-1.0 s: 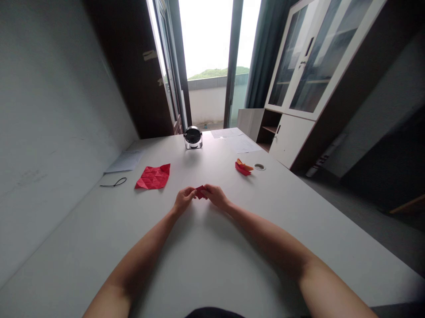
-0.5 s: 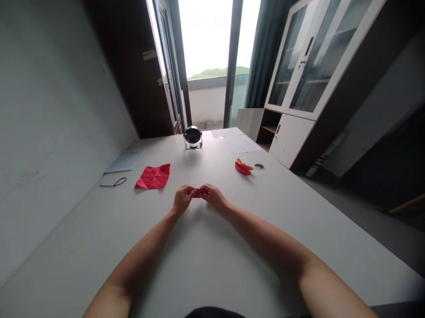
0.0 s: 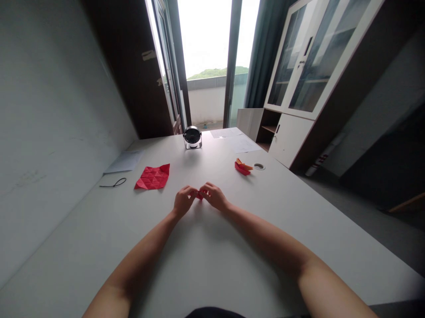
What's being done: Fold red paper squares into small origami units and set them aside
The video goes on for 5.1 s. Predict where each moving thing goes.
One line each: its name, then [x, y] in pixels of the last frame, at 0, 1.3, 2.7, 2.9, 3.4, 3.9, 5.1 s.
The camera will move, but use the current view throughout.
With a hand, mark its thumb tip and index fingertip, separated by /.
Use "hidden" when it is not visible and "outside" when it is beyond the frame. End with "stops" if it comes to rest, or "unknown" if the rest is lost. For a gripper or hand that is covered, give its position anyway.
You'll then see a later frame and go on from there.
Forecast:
right hand: [202, 192]/[201, 194] [204, 188]/[204, 190] [200, 199]/[198, 190] [199, 202]/[199, 191] [202, 193]/[205, 191] [204, 192]/[204, 194] [201, 197]/[203, 198]

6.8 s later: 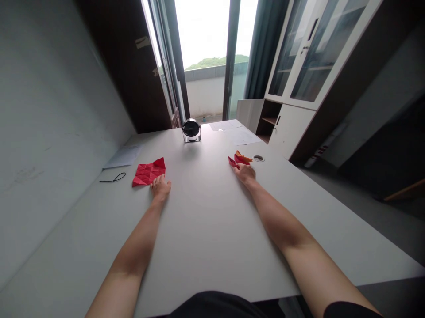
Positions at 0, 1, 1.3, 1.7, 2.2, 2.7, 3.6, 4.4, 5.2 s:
creased red paper square: [149, 172] [177, 169] [203, 180] [200, 181] stops
left hand: [169, 181]/[165, 175] [187, 187]/[189, 184] [191, 188]/[192, 189] [193, 190]/[195, 186] [192, 189]/[189, 176] [186, 184]/[187, 183] [185, 182]/[184, 181] [193, 188]/[196, 186] [192, 186]/[191, 174]
right hand: [235, 167]/[237, 167] [243, 163]/[242, 162] [226, 168]/[225, 168] [207, 184]/[209, 180] [208, 189]/[206, 175] [210, 182]/[210, 181] [209, 178]/[210, 170] [207, 182]/[205, 183] [208, 178]/[206, 174]

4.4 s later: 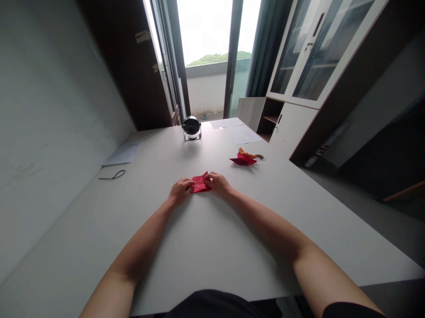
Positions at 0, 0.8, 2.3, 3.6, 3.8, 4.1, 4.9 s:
left hand: [193, 186]/[196, 184] [192, 185]/[191, 172] [195, 184]/[196, 185] [188, 176]/[190, 180] [188, 177]/[190, 179] [189, 177]/[191, 179] [191, 179]/[192, 180]
right hand: [207, 181]/[205, 182] [208, 176]/[206, 173] [202, 185]/[200, 188] [206, 176]/[203, 177] [204, 179]/[201, 179] [204, 181]/[199, 180] [202, 182]/[200, 182]

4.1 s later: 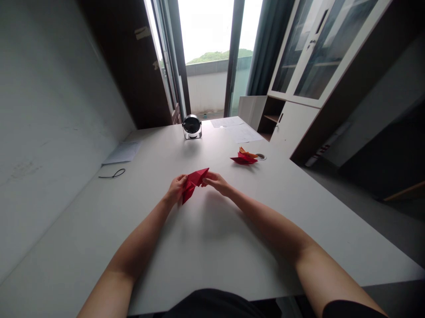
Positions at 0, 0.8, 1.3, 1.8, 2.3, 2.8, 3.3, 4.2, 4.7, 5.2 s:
creased red paper square: [193, 183] [195, 184] [195, 183] [198, 182] [198, 183] [199, 181] [198, 178] [203, 184] [201, 187] [198, 182]
left hand: [189, 176]/[191, 178] [191, 178]/[192, 179] [191, 178]/[192, 179] [194, 179]/[194, 181] [194, 180]/[193, 180] [193, 180]/[193, 180] [191, 178]/[191, 178] [196, 181]/[195, 177] [198, 184]/[195, 173] [194, 183]/[193, 175]

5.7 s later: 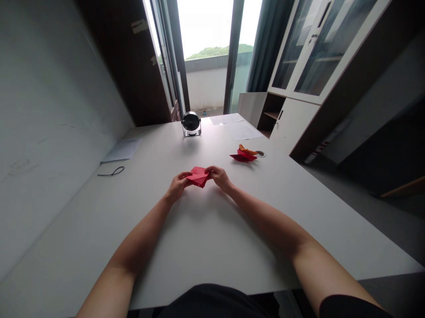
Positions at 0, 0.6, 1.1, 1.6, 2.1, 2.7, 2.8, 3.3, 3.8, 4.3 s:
creased red paper square: [199, 177] [200, 178] [202, 182] [198, 190] [196, 185] [194, 168] [196, 172] [198, 180] [197, 185] [195, 184]
left hand: [191, 178]/[192, 174] [192, 177]/[194, 175] [195, 180]/[195, 172] [195, 178]/[196, 182] [190, 175]/[192, 179] [185, 173]/[186, 172] [187, 174]/[187, 173] [189, 175]/[194, 176] [197, 180]/[197, 174] [194, 177]/[194, 178]
right hand: [210, 175]/[206, 172] [206, 174]/[206, 176] [205, 174]/[204, 173] [200, 181]/[201, 183] [205, 172]/[207, 177] [206, 170]/[204, 168] [204, 172]/[201, 172] [203, 177]/[200, 177] [201, 181]/[202, 178] [201, 178]/[204, 181]

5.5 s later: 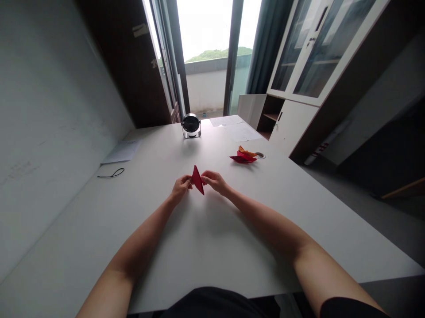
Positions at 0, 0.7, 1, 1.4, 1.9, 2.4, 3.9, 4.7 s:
left hand: [193, 179]/[195, 180] [194, 180]/[195, 180] [194, 179]/[194, 176] [195, 179]/[192, 170] [200, 184]/[197, 170] [193, 181]/[196, 173] [195, 180]/[195, 175] [197, 182]/[198, 181]

